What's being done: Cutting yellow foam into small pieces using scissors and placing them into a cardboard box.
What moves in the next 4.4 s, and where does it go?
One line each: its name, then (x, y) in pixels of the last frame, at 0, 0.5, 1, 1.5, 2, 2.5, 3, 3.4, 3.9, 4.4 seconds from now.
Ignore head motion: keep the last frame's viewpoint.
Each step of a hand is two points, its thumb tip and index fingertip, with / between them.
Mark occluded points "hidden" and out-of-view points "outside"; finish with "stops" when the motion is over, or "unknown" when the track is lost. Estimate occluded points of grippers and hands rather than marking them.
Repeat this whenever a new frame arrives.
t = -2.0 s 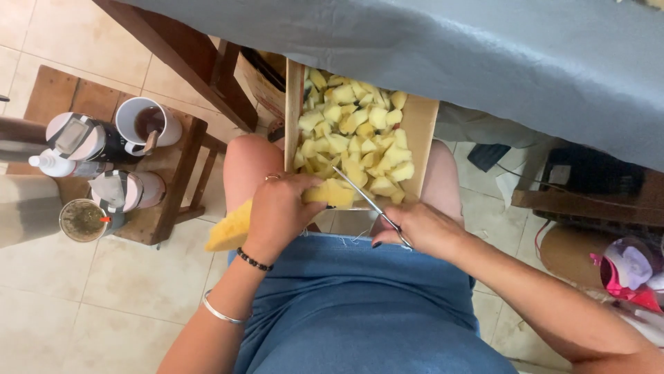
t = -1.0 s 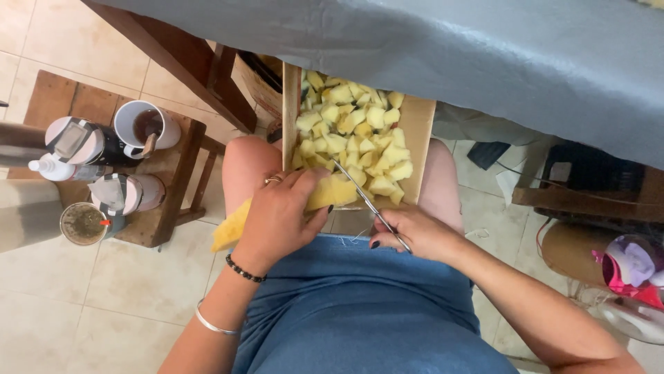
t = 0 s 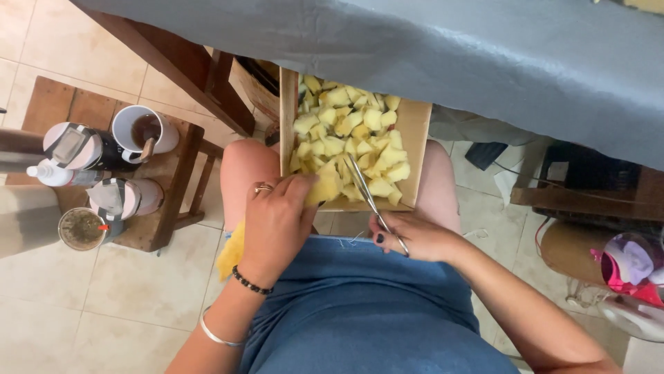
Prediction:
metal scissors: (372, 205) (358, 211) (375, 210) (366, 216) (373, 209) (360, 212) (378, 206) (355, 206) (372, 208) (366, 207)
yellow foam strip: (278, 216) (282, 220) (287, 215) (287, 219) (285, 218) (290, 220) stops
left hand: (308, 204)/(313, 180) (327, 202)/(332, 188) (328, 210)/(316, 179) (322, 209)/(324, 192) (322, 206)/(316, 180) (326, 212)/(333, 190) (326, 211)/(309, 183) (332, 209)/(306, 176) (320, 220)/(316, 185) (309, 220)/(307, 185)
right hand: (371, 238)/(379, 239) (355, 250)/(367, 245) (367, 252)/(385, 236) (358, 256)/(381, 235) (371, 243)/(390, 239) (358, 251)/(369, 238) (369, 249)/(385, 231) (355, 246)/(379, 220) (365, 241)/(383, 232) (361, 249)/(386, 215)

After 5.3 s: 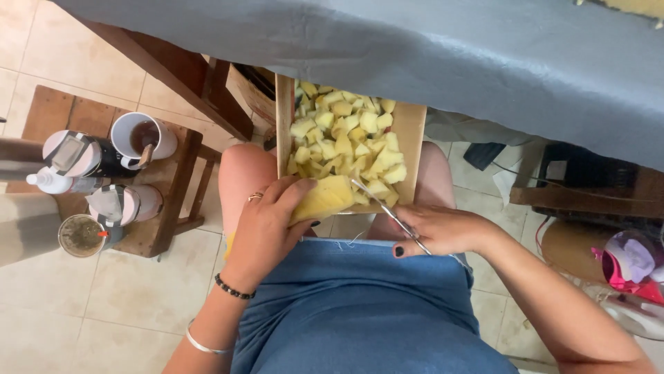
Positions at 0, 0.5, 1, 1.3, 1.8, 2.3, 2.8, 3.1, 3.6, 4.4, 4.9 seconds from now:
metal scissors: (389, 212) (368, 217) (372, 216) (389, 212) (364, 220) (381, 217) (356, 217) (361, 214) (364, 215) (383, 210) (371, 211)
yellow foam strip: (289, 212) (287, 209) (286, 206) (284, 208) (292, 211) (293, 207) (296, 220) (297, 215) (303, 213) (301, 202) (312, 213)
left hand: (312, 221)/(314, 182) (305, 213)/(316, 183) (304, 214)/(314, 183) (301, 217)/(306, 184) (314, 211)/(333, 207) (310, 206)/(323, 188) (317, 208)/(331, 199) (310, 209)/(327, 187) (316, 225)/(309, 191) (321, 228)/(312, 173) (335, 229)/(323, 187)
right hand: (389, 252)/(402, 236) (368, 250)/(387, 237) (373, 250)/(390, 243) (391, 247)/(400, 244) (369, 264)/(381, 246) (383, 251)/(387, 248) (353, 253)/(365, 251) (357, 249)/(368, 248) (358, 261)/(382, 229) (379, 247)/(397, 242) (364, 259)/(388, 219)

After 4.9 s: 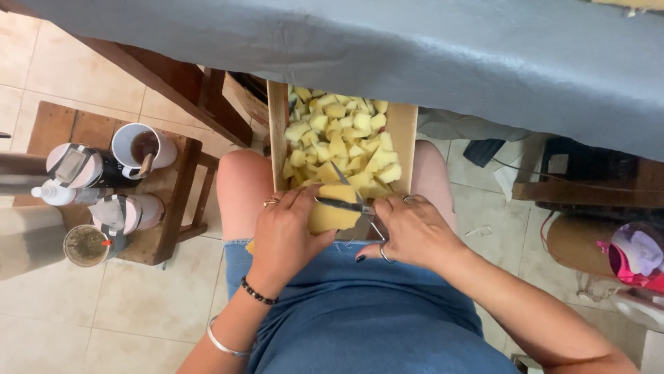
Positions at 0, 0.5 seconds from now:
right hand: (360, 259)/(383, 218) (358, 244)/(379, 231)

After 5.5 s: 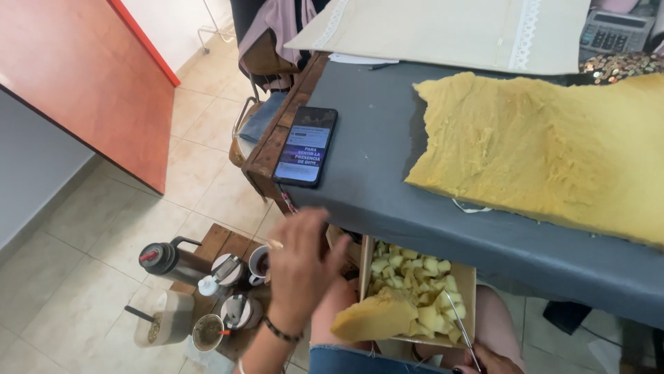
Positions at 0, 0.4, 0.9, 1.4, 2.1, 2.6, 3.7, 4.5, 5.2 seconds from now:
metal scissors: (464, 332) (471, 339) (452, 351) (419, 332) (427, 334) (435, 346) (422, 344) stops
yellow foam strip: (376, 319) (363, 311) (378, 314) (380, 316) (374, 313) (375, 309) (376, 321) (380, 308) (380, 318)
left hand: (348, 237)/(326, 214) (397, 330)/(404, 313) (393, 326)/(392, 283) (400, 333)/(393, 296) (391, 333)/(384, 295) (388, 329)/(384, 293) (389, 344)/(402, 320) (387, 311)/(401, 303) (386, 323)/(403, 321)
right hand: (455, 364)/(466, 359) (459, 363)/(467, 356) outside/(448, 363) (410, 362)/(426, 357) (422, 362)/(432, 369) outside/(435, 368) outside/(427, 367) (416, 370)/outside (414, 371)/(422, 369)

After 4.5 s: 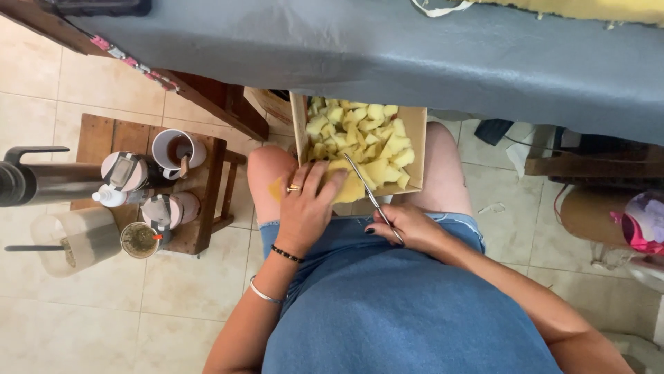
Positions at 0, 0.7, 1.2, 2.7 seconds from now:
yellow foam strip: (320, 185) (323, 195) (324, 187) (343, 193)
left hand: (330, 182)/(344, 170) (330, 195)/(349, 189) (329, 188)/(343, 171) (349, 205)/(342, 200)
right hand: (368, 229)/(379, 229) (367, 235)/(375, 227) (369, 226)/(379, 229) (371, 238)/(386, 216)

